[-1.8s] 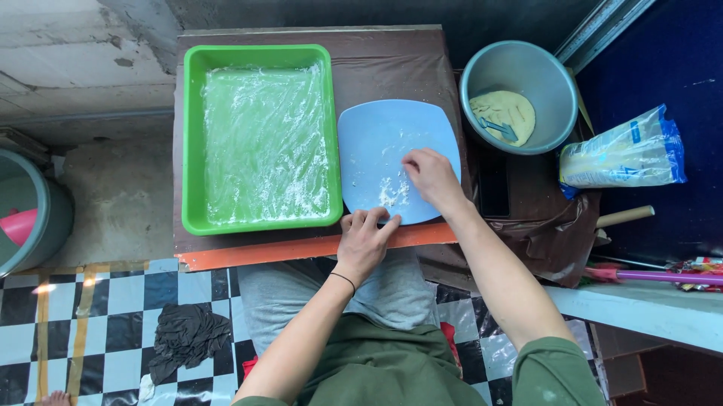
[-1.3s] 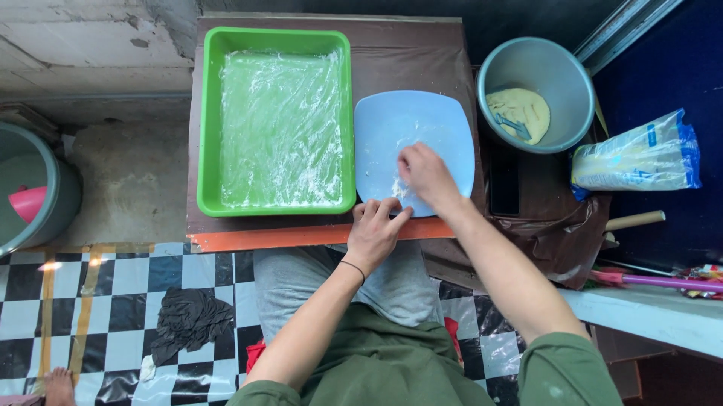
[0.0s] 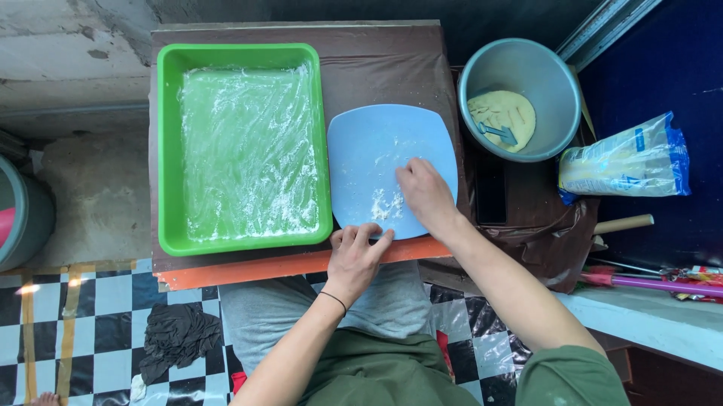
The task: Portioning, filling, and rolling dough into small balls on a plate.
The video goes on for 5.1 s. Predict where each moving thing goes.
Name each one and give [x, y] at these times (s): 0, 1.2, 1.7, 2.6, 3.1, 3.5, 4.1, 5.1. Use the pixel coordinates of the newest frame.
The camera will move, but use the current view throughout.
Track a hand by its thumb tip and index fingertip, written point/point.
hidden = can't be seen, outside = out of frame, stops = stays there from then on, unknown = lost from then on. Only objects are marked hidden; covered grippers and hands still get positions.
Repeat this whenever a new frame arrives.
gray-blue plastic bucket: [520, 99] [520, 99] [520, 99] [516, 103] [493, 22] [399, 51] [402, 60] [401, 54]
blue spatula: [497, 133] [497, 133] [497, 133] [497, 133] [497, 133] [497, 133] [434, 93] [413, 60]
large dough mass: [503, 118] [503, 118] [503, 118] [503, 118] [503, 118] [503, 118] [395, 99] [394, 91]
left hand: [378, 239]/[389, 234] [375, 254]/[394, 234] [380, 256]/[395, 237] [382, 256]/[395, 244] [384, 262]/[389, 251] [374, 227]/[378, 209] [369, 81]/[365, 75] [380, 57]/[382, 59]
right hand: [399, 173]/[406, 184] [477, 167]/[476, 160] [489, 158]/[488, 132] [503, 161]/[502, 153] [500, 111]/[490, 102] [425, 128]/[414, 112] [431, 72]/[432, 97] [434, 73]/[428, 54]

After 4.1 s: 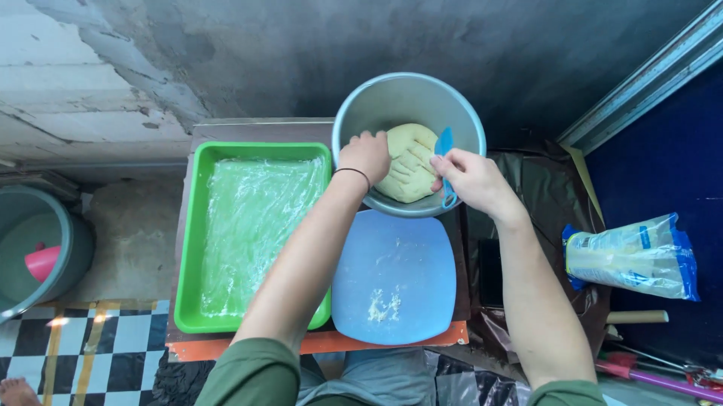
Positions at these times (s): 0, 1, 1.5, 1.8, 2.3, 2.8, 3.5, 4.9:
gray-blue plastic bucket: [409, 143] [410, 134] [416, 135] [512, 143] [528, 185] stops
blue spatula: [445, 164] [424, 133] [456, 123] [580, 138] [572, 191] [527, 179] [525, 186] [498, 195]
large dough mass: [408, 162] [405, 160] [429, 155] [518, 166] [533, 198] [551, 194] [507, 203] [507, 203]
small dough ball: hidden hidden hidden hidden hidden hidden [588, 136] [386, 284]
left hand: [380, 150]/[377, 142] [390, 132]/[392, 133] [420, 132]/[422, 126] [528, 134]/[524, 131] [522, 162]/[527, 167] [533, 162]/[538, 168] [585, 135]/[591, 129] [374, 273]/[390, 254]
right hand: [436, 162]/[436, 184] [439, 161]/[434, 140] [465, 158]/[471, 137] [582, 168]/[598, 153] [574, 207]/[583, 199] [531, 197]/[525, 188] [525, 205]/[523, 197] [382, 302]/[382, 278]

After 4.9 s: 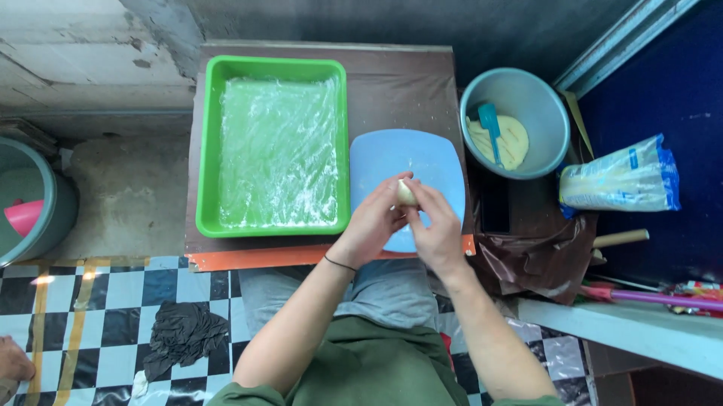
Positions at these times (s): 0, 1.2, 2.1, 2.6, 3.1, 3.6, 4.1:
small dough ball: [404, 193] [407, 249] [398, 260] [360, 203] [372, 195] hidden hidden
small dough scrap: hidden hidden hidden [560, 199] [580, 129] hidden hidden
left hand: [392, 185]/[405, 173] [421, 257]/[413, 225] [416, 263]/[412, 253] [363, 203]/[362, 191] [388, 190]/[392, 183] [428, 184]/[450, 160] [373, 201]/[409, 188]
right hand: [402, 206]/[404, 180] [412, 263]/[416, 245] [422, 269]/[415, 260] [564, 195]/[571, 181] [580, 136]/[589, 130] [421, 195]/[430, 148] [371, 262]/[368, 218]

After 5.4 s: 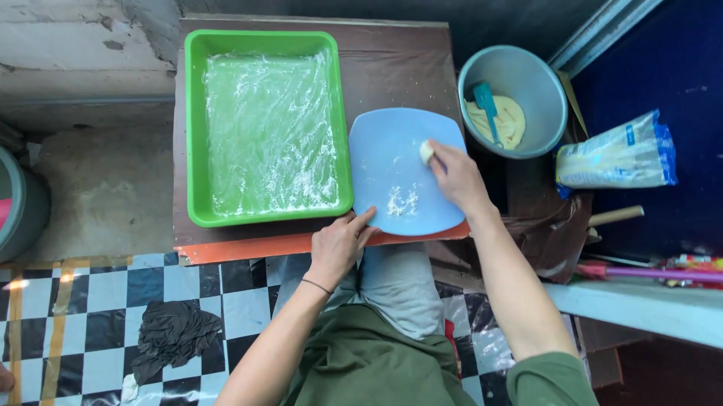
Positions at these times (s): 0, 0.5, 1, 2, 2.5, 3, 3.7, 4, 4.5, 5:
small dough ball: [427, 151] [427, 148] [414, 131] [418, 149] [388, 151] [365, 177] [380, 159] [386, 135] [443, 133] [475, 132]
left hand: [374, 229]/[374, 211] [373, 230]/[372, 211] [375, 231]/[372, 211] [377, 236]/[378, 217] [386, 227]/[386, 217] [390, 229]/[392, 224] stops
right hand: [433, 161]/[430, 143] [429, 147]/[429, 137] [408, 154]/[415, 124] [422, 171]/[410, 149] [388, 163]/[382, 146] [371, 175]/[365, 165] [385, 161]/[379, 151] [392, 143]/[385, 133] [456, 134]/[447, 128] [483, 144]/[475, 131]

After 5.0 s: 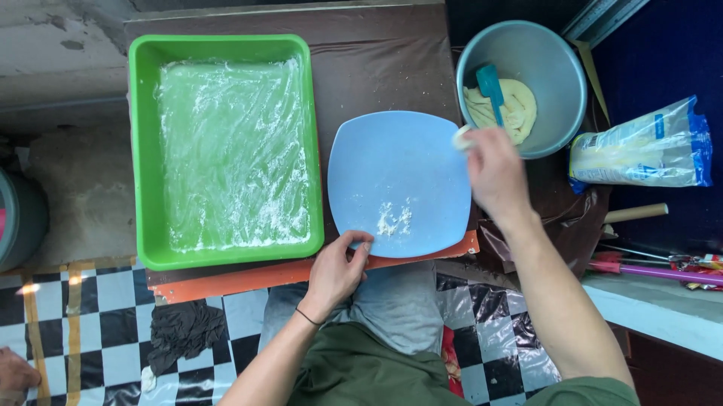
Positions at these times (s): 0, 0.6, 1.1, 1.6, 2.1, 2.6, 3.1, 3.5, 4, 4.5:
small dough ball: [462, 138] [407, 161] [417, 155] [403, 167] [396, 161] stops
left hand: [366, 250]/[372, 244] [365, 252]/[370, 245] [363, 249]/[370, 244] [295, 256]/[297, 230] [319, 256]/[328, 243] [375, 256]/[382, 245] [383, 258]/[385, 247] [381, 258]/[383, 249] [374, 251]/[379, 249] [376, 253]/[375, 254]
right hand: [472, 151]/[463, 136] [422, 161]/[409, 148] [402, 177]/[396, 152] [413, 162]/[403, 159] [390, 187]/[398, 154] [379, 186]/[385, 153] [374, 201]/[388, 165] [395, 182]/[396, 159] [371, 201]/[382, 165] [398, 173]/[400, 157]

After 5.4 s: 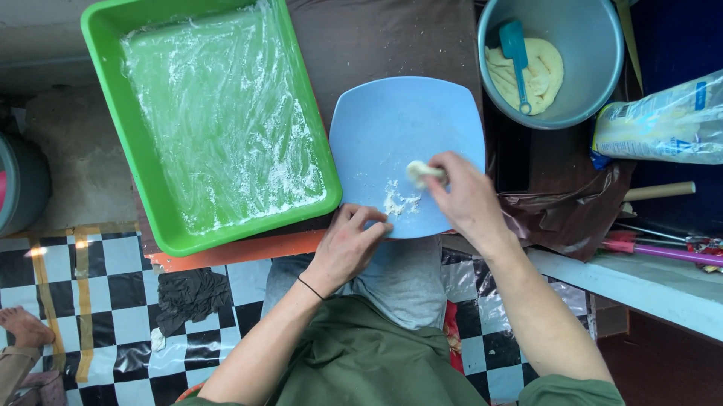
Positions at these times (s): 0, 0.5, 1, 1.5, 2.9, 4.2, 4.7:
gray-blue plastic bucket: [550, 56] [550, 56] [550, 56] [550, 56] [538, 53] outside outside
small dough ball: [421, 173] [405, 188] [408, 140] [400, 145] [415, 123] [415, 123] hidden
right hand: [426, 180]/[431, 167] [407, 197]/[411, 179] [404, 164]/[411, 128] [403, 158]/[400, 138] [539, 96]/[576, 91] [514, 4]/outside [408, 129]/[395, 108]

